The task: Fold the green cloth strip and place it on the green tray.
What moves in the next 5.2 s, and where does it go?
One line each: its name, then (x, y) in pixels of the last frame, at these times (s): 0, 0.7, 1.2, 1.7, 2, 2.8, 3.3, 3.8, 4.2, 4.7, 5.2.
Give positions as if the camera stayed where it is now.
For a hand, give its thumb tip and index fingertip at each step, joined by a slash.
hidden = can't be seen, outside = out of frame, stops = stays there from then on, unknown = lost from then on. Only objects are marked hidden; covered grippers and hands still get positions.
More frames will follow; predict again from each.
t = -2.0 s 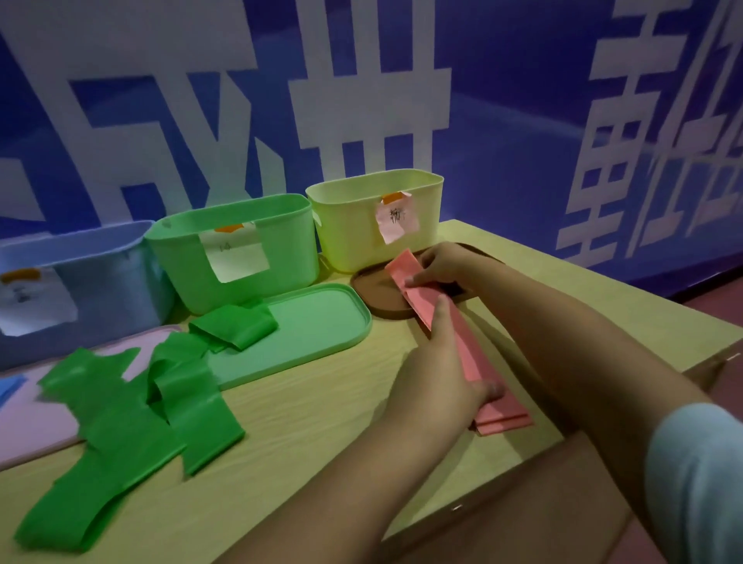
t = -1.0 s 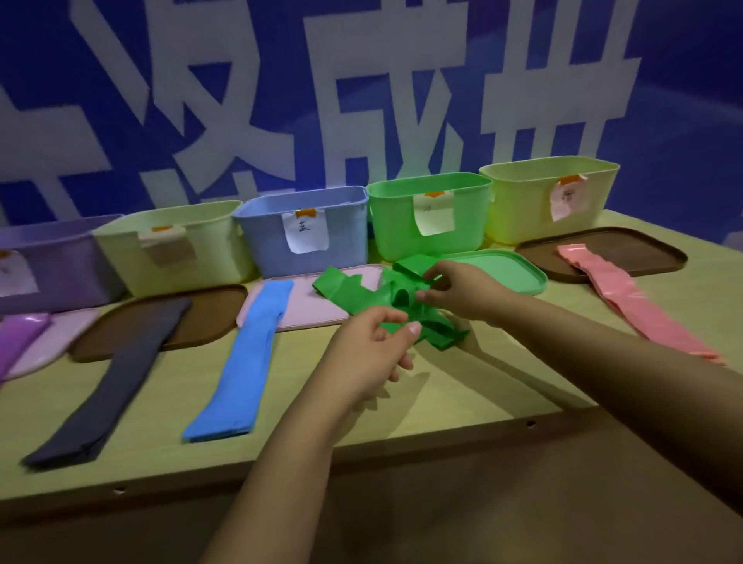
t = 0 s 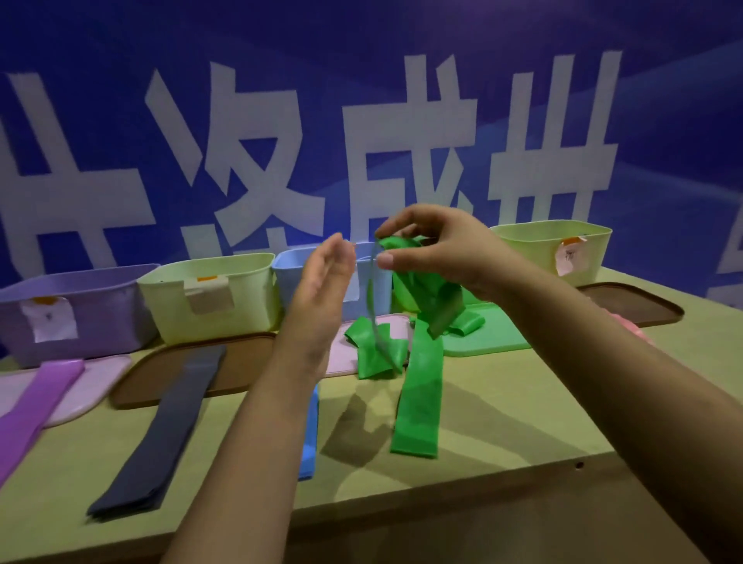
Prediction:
green cloth strip: (427, 285) (318, 332) (338, 375) (340, 442) (325, 422) (299, 464) (306, 457) (307, 463) (322, 459) (317, 464) (315, 439)
green cloth strip: (420, 390) (420, 390) (420, 390) (420, 390) (420, 390) (420, 390) (420, 390) (420, 390) (420, 372) (435, 265) (391, 411)
left hand: (350, 245)/(354, 239) (294, 315)/(294, 325) (307, 367)/(303, 388) (350, 240)/(372, 262) (331, 288)/(368, 292) (266, 329)/(307, 340) (277, 339)/(316, 350) (288, 344)/(325, 356) (303, 339)/(338, 352) (293, 330)/(325, 337) (289, 318)/(320, 316)
right hand: (375, 258)/(376, 233) (406, 314)/(383, 295) (361, 244)/(344, 188) (334, 223)/(296, 249) (325, 350)/(288, 376) outside outside (395, 438)/(396, 416) (396, 408)/(406, 409) (445, 216)/(435, 227) (380, 231)/(394, 242)

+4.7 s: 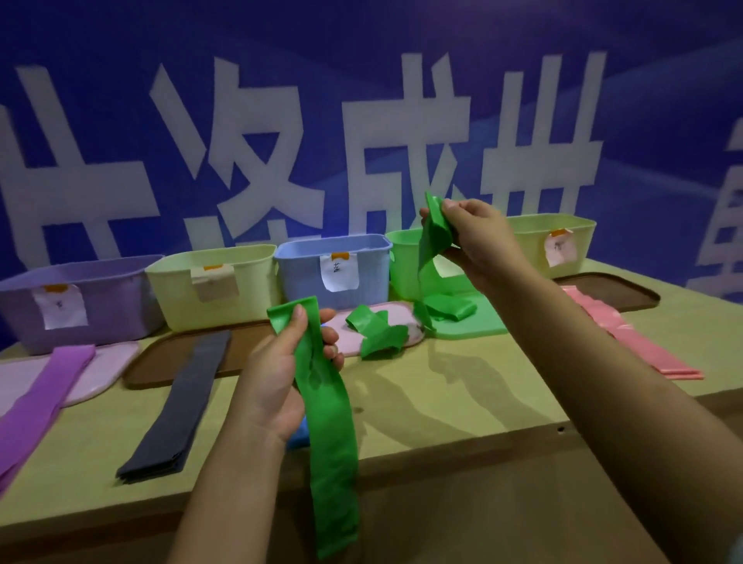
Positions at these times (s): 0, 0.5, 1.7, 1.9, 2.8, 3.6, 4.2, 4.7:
green cloth strip: (329, 424) (329, 395) (314, 432) (312, 455) (352, 452) (358, 445) (360, 451) (342, 450)
green cloth strip: (432, 250) (385, 360) (311, 383) (327, 408) (340, 396) (312, 401) (323, 418) (315, 441)
left hand: (306, 305)/(335, 312) (307, 289)/(333, 289) (329, 338)/(335, 328) (362, 364)/(354, 341) (357, 345)/(362, 342) (342, 365)/(344, 347) (339, 365)/(337, 330) (371, 359)/(384, 344)
right hand: (442, 203)/(433, 213) (388, 211)/(400, 221) (364, 371)/(381, 361) (370, 365)/(387, 357) (382, 350)/(394, 346) (366, 357)/(382, 363) (369, 358)/(402, 334) (346, 347)/(374, 334)

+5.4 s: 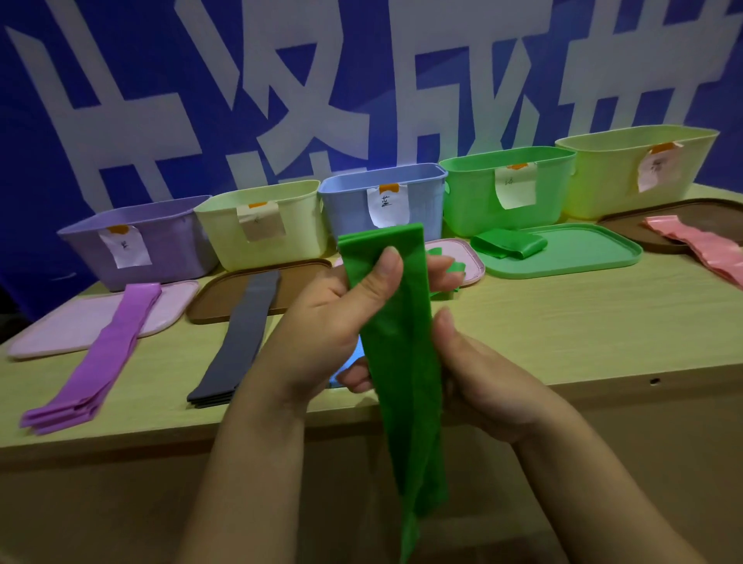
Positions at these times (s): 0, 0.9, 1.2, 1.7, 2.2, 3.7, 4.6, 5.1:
green cloth strip: (406, 372) (384, 346) (381, 345) (374, 342) (370, 342) (358, 390) (338, 382) (340, 378)
green cloth strip: (409, 372) (386, 348) (383, 347) (376, 344) (370, 348) (358, 390) (338, 382) (340, 378)
green cloth strip: (445, 270) (445, 270) (445, 270) (445, 270) (445, 270) (445, 270) (445, 270) (425, 272)
left hand: (409, 245)/(448, 261) (358, 226)/(409, 240) (346, 226)/(397, 236) (347, 228)/(398, 238) (345, 226)/(404, 230) (332, 249)/(375, 254) (310, 257)/(349, 265) (320, 268)/(352, 273)
right hand: (434, 306)/(351, 341) (406, 357)/(417, 366) (405, 357)/(431, 369) (387, 382)/(410, 390) (379, 380)/(412, 401) (347, 452)/(335, 496) (390, 466)/(376, 451) (431, 276)/(436, 240)

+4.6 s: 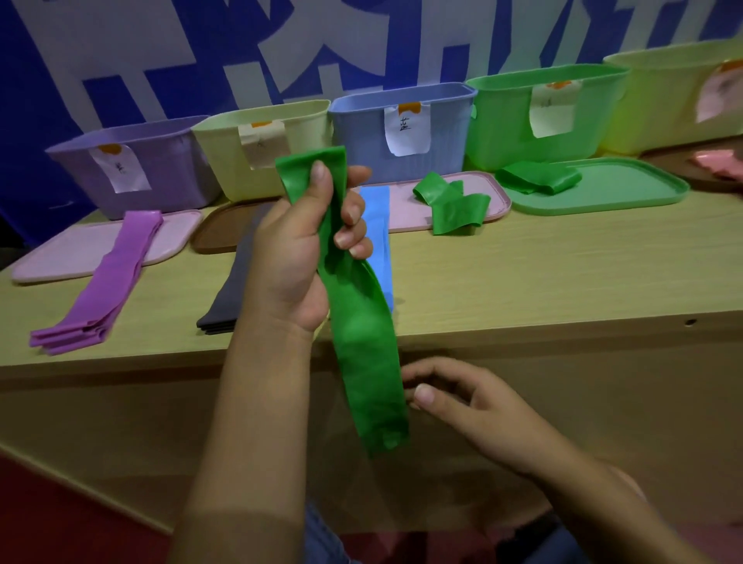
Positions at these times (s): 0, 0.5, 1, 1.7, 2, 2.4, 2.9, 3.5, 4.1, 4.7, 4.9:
green cloth strip: (358, 308) (359, 306) (364, 308) (356, 286) (359, 309) (373, 317) (382, 311) (427, 290) (447, 305) (435, 311) (440, 310)
green cloth strip: (358, 308) (359, 306) (364, 308) (356, 286) (359, 309) (373, 317) (382, 311) (427, 290) (447, 305) (435, 311) (440, 310)
green cloth strip: (452, 203) (448, 203) (469, 131) (411, 259) (409, 302) (427, 263) (435, 288) (442, 273) (453, 306) (435, 307) (440, 306)
left hand: (328, 168)/(372, 179) (339, 183)/(375, 191) (335, 176)/(368, 181) (350, 131)/(393, 134) (411, 211)/(414, 178) (412, 196)/(407, 193) (428, 197)/(429, 189) (404, 183)/(430, 175) (421, 207)/(419, 189) (416, 205)/(419, 188) (427, 211)/(421, 182)
right hand: (409, 394)/(394, 379) (454, 208)/(461, 168) (462, 88)/(467, 82) (401, 188)/(433, 177) (414, 193)/(425, 195) (441, 196)/(447, 195) (444, 219)/(455, 204) (470, 189)/(482, 178) (447, 195)/(470, 199) (445, 218)/(468, 211) (449, 214)/(472, 205)

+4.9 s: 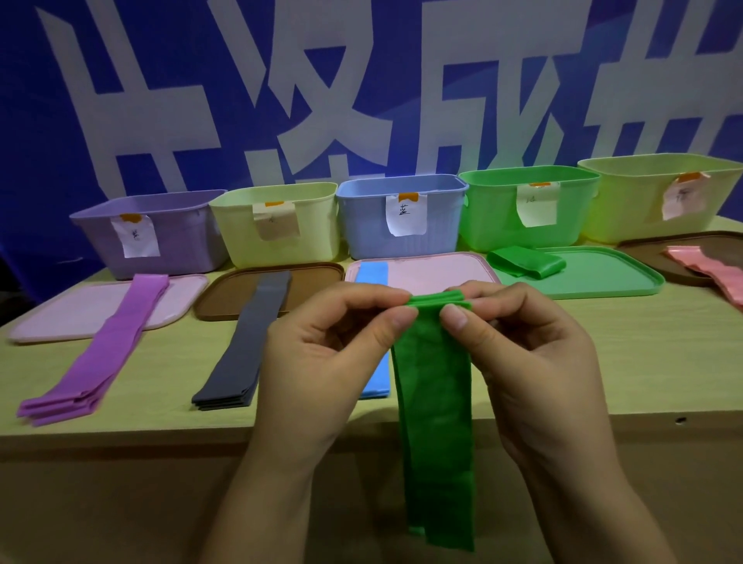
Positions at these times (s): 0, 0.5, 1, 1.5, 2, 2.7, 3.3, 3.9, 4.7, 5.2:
green cloth strip: (435, 419) (426, 415) (418, 415) (418, 416) (418, 418) (412, 420) (404, 407) (404, 417) (384, 405) (379, 405)
green cloth strip: (435, 419) (426, 415) (418, 415) (418, 416) (418, 418) (412, 420) (404, 407) (404, 417) (384, 405) (379, 405)
green cloth strip: (435, 419) (429, 415) (421, 415) (418, 416) (418, 418) (412, 420) (404, 407) (404, 417) (384, 405) (379, 405)
left hand: (424, 320)/(419, 297) (405, 318)/(416, 290) (405, 327)/(415, 290) (417, 332)/(422, 295) (416, 329)/(422, 298) (438, 285)/(487, 303) (404, 276)/(467, 304) (386, 260)/(443, 293) (360, 255)/(410, 283) (350, 248)/(395, 274)
right hand: (444, 324)/(464, 321) (443, 329)/(466, 327) (436, 325)/(426, 314) (431, 316)/(438, 313) (430, 318)/(435, 318) (415, 272)/(421, 236) (382, 379)/(345, 417) (382, 387)/(356, 421) (384, 490)/(357, 510) (381, 516)/(357, 525)

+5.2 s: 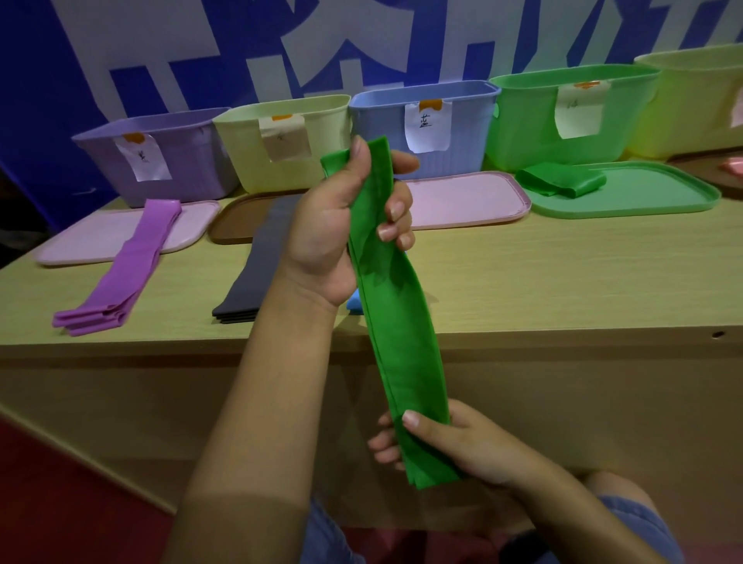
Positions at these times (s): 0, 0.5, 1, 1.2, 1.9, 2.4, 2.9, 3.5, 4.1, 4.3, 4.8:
green cloth strip: (397, 314) (394, 284) (408, 294) (429, 297) (404, 300) (420, 307) (438, 306) (426, 304) (414, 302) (418, 314) (438, 312)
green cloth strip: (397, 314) (394, 284) (408, 294) (429, 297) (404, 300) (420, 307) (438, 306) (426, 304) (414, 302) (418, 314) (438, 312)
green cloth strip: (397, 314) (394, 284) (408, 294) (429, 297) (404, 300) (420, 307) (438, 306) (426, 304) (414, 302) (418, 314) (438, 312)
green cloth strip: (562, 179) (562, 179) (562, 179) (562, 179) (552, 176) (546, 129) (501, 209) (496, 285) (497, 285) (490, 277) (484, 298)
left hand: (366, 144)/(416, 170) (373, 114)/(426, 144) (370, 136)/(420, 158) (389, 126)/(440, 150) (373, 171)/(413, 190) (401, 180)/(416, 194) (405, 123)/(448, 156) (496, 251)/(496, 213) (404, 144)/(442, 171) (424, 166)/(431, 162) (467, 201)/(482, 182)
right hand: (398, 415)/(375, 425) (403, 408)/(402, 445) (464, 389)/(451, 364) (523, 293)/(494, 262) (571, 183)/(586, 182) (549, 59)/(559, 55) (490, 209)/(514, 192) (564, 139)/(492, 159) (502, 196)/(514, 181) (504, 220)/(524, 200) (507, 218)/(517, 214)

